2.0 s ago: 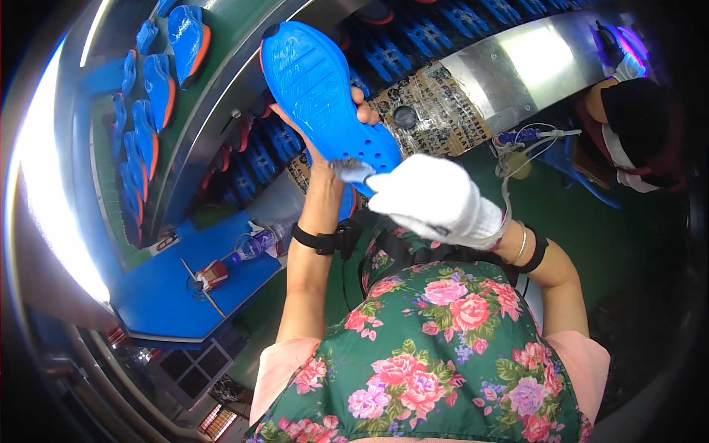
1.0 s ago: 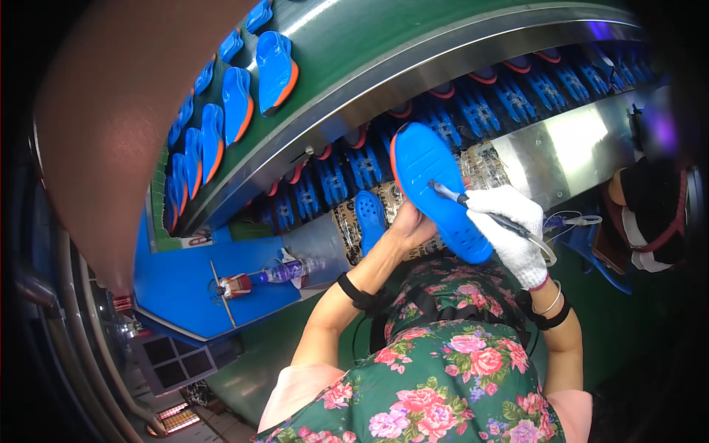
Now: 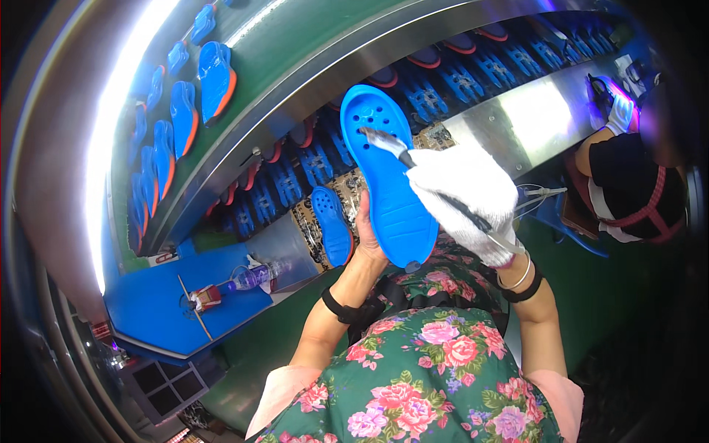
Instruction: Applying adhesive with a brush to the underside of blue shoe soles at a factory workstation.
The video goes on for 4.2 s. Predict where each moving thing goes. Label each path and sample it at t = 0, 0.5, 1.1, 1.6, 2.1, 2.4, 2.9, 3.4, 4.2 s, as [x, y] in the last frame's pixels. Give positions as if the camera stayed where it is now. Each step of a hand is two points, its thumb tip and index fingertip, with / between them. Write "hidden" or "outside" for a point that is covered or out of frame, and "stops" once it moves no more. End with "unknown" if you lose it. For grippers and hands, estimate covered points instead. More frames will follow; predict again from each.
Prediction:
adhesive brush with feed tube: [407, 158] [399, 167] [382, 196] [402, 196] [392, 246] [390, 250] [389, 259] [405, 230] [455, 114]
blue shoe sole with orange edge: [389, 177] [388, 181] [371, 166] [371, 163] [375, 162] [377, 152] [404, 156] [413, 163] [418, 169]
left hand: [349, 188]/[402, 168] [355, 193]/[402, 172] [339, 175]/[395, 143] [329, 166]/[385, 134] [321, 164]/[400, 134] [322, 152]/[400, 129] [345, 147]/[418, 141] [360, 148]/[425, 151] [374, 168]/[429, 165]
right hand: [431, 191]/[425, 177] [419, 196]/[415, 180] [410, 216]/[401, 203] [416, 232]/[410, 218] [409, 256]/[401, 250] [408, 270]/[400, 264] [410, 274]/[400, 266] [423, 256]/[415, 247] [464, 145]/[458, 131]

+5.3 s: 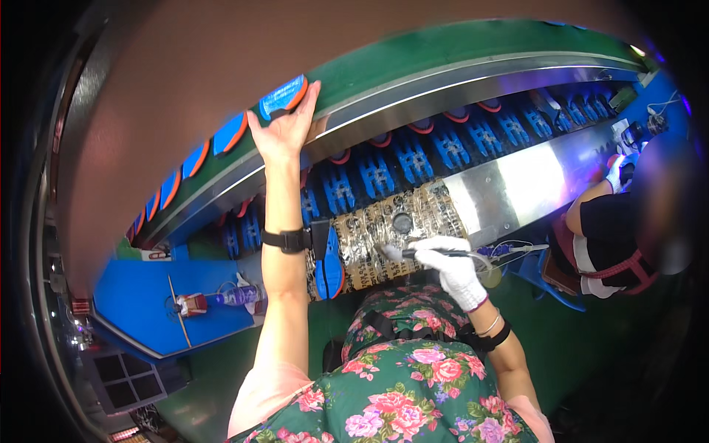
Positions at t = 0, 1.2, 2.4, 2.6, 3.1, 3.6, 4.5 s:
adhesive brush with feed tube: [410, 254] [443, 259] [499, 229] [494, 213] [457, 207] [454, 199] [432, 251]
blue shoe sole with orange edge: [284, 97] [263, 83] stops
blue shoe sole with orange edge: hidden [333, 76] [435, 223] [438, 226] [428, 223] [424, 223] [410, 202]
left hand: [242, 111]/[297, 84] [279, 110]/[289, 99] [401, 192]/[439, 185] [400, 199]/[441, 189] [390, 203]/[430, 195] [376, 202]/[427, 194] [363, 193]/[435, 197]
right hand: [423, 257]/[419, 248] [451, 266]/[449, 255] [499, 254]/[505, 238] [493, 251]/[502, 228] [462, 241]/[466, 219] [457, 240]/[458, 222] [444, 274]/[444, 262]

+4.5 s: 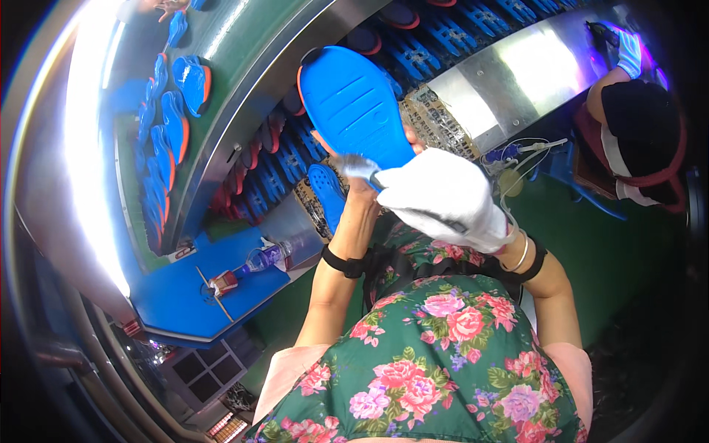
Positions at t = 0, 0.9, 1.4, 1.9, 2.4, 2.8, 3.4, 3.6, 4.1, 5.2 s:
adhesive brush with feed tube: [378, 179] [391, 174] [377, 223] [385, 214] [439, 173] [437, 174] [433, 107] [407, 145] [427, 123] [412, 190]
blue shoe sole with orange edge: [361, 128] [347, 123] [355, 124] [391, 140] [402, 150] [403, 146] [416, 145] [410, 138] [398, 116] [389, 89]
left hand: [308, 137]/[390, 112] [296, 127]/[371, 102] [295, 111]/[382, 99] [336, 97]/[414, 119] [395, 139]/[423, 134] [345, 147]/[401, 138] [393, 157]/[428, 142] [385, 151]/[424, 136] [367, 122]/[426, 98] [337, 92]/[427, 70]
right hand: [404, 202]/[392, 191] [409, 204]/[399, 195] [396, 247]/[384, 239] [396, 244]/[389, 236] [452, 192]/[453, 178] [447, 197]/[448, 187] [440, 163]/[423, 138] [432, 173]/[424, 153] [436, 167]/[433, 148] [428, 210]/[421, 201]

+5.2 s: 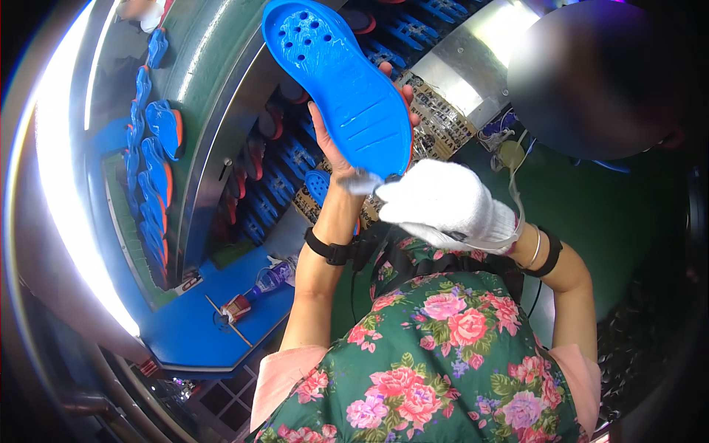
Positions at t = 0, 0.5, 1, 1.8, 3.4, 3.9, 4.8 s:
adhesive brush with feed tube: [381, 189] [393, 178] [394, 177] [366, 201] [418, 139] [438, 121] [376, 58]
blue shoe sole with orange edge: [342, 91] [357, 94] [383, 104] [360, 90] [183, 80] stops
blue shoe sole with orange edge: hidden hidden hidden hidden hidden outside [379, 96]
left hand: [293, 106]/[378, 62] [310, 107]/[391, 80] [324, 103]/[403, 94] [314, 98]/[377, 85] outside [223, 24]/[221, 31] [313, 112]/[369, 70]
right hand: [404, 206]/[391, 199] [414, 203]/[408, 196] [419, 208]/[402, 201] [392, 199]/[384, 188] [431, 142]/[425, 133] [454, 126]/[448, 117] [412, 78]/[398, 56]

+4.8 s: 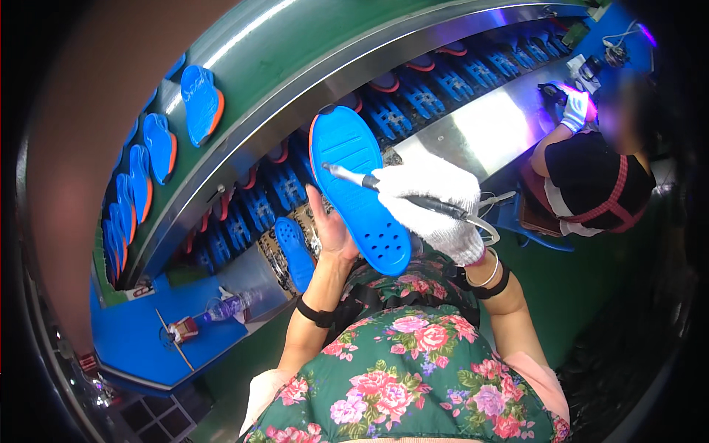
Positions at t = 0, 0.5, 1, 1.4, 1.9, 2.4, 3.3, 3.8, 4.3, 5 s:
adhesive brush with feed tube: [370, 182] [340, 191] [334, 206] [340, 214] [340, 244] [339, 249] [343, 278] [371, 209] [371, 232] [346, 192]
blue shoe sole with orange edge: [358, 190] [359, 201] [340, 211] [331, 207] [319, 199] [302, 190] [349, 206] [346, 208] [352, 205] [352, 206]
left hand: [302, 190]/[356, 164] [309, 198]/[359, 176] [286, 206]/[345, 175] [283, 210]/[325, 183] [273, 203]/[345, 202] [260, 193]/[324, 187] [310, 168]/[360, 185] [324, 193]/[357, 191] [305, 219]/[351, 206] [329, 230]/[360, 205]
right hand: [390, 204]/[386, 187] [364, 224]/[350, 208] [356, 226]/[346, 212] [356, 245]/[348, 232] [356, 268]/[345, 260] [354, 274]/[344, 264] [359, 290]/[345, 286] [384, 224]/[381, 210] [385, 248]/[380, 238] [368, 233]/[350, 217]

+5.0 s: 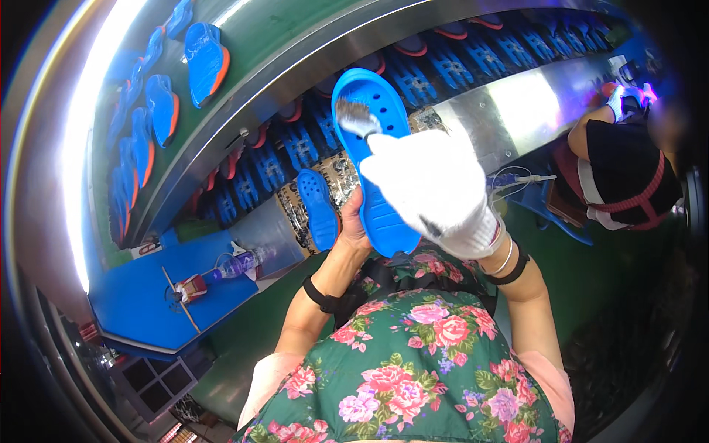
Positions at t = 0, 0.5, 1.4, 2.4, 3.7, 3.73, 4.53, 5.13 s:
adhesive brush with feed tube: [374, 136] [363, 180] [369, 182] [382, 210] [437, 121] [431, 130] [403, 200] [403, 202]
blue shoe sole with orange edge: [378, 163] [353, 151] [334, 128] [362, 127] [389, 170] [387, 166] [224, 48] [234, 42]
left hand: [350, 186]/[386, 163] [338, 169]/[386, 140] [293, 144]/[357, 106] [310, 136]/[389, 127] [347, 167]/[405, 169] [345, 165]/[403, 166] [187, 88]/[244, 39] [215, 63]/[280, 33]
right hand: [397, 188]/[378, 165] [391, 198]/[384, 185] [385, 214]/[376, 203] [398, 243]/[390, 234] [444, 156]/[439, 141] [436, 165]/[428, 152] [421, 206]/[414, 190] [415, 207]/[411, 194]

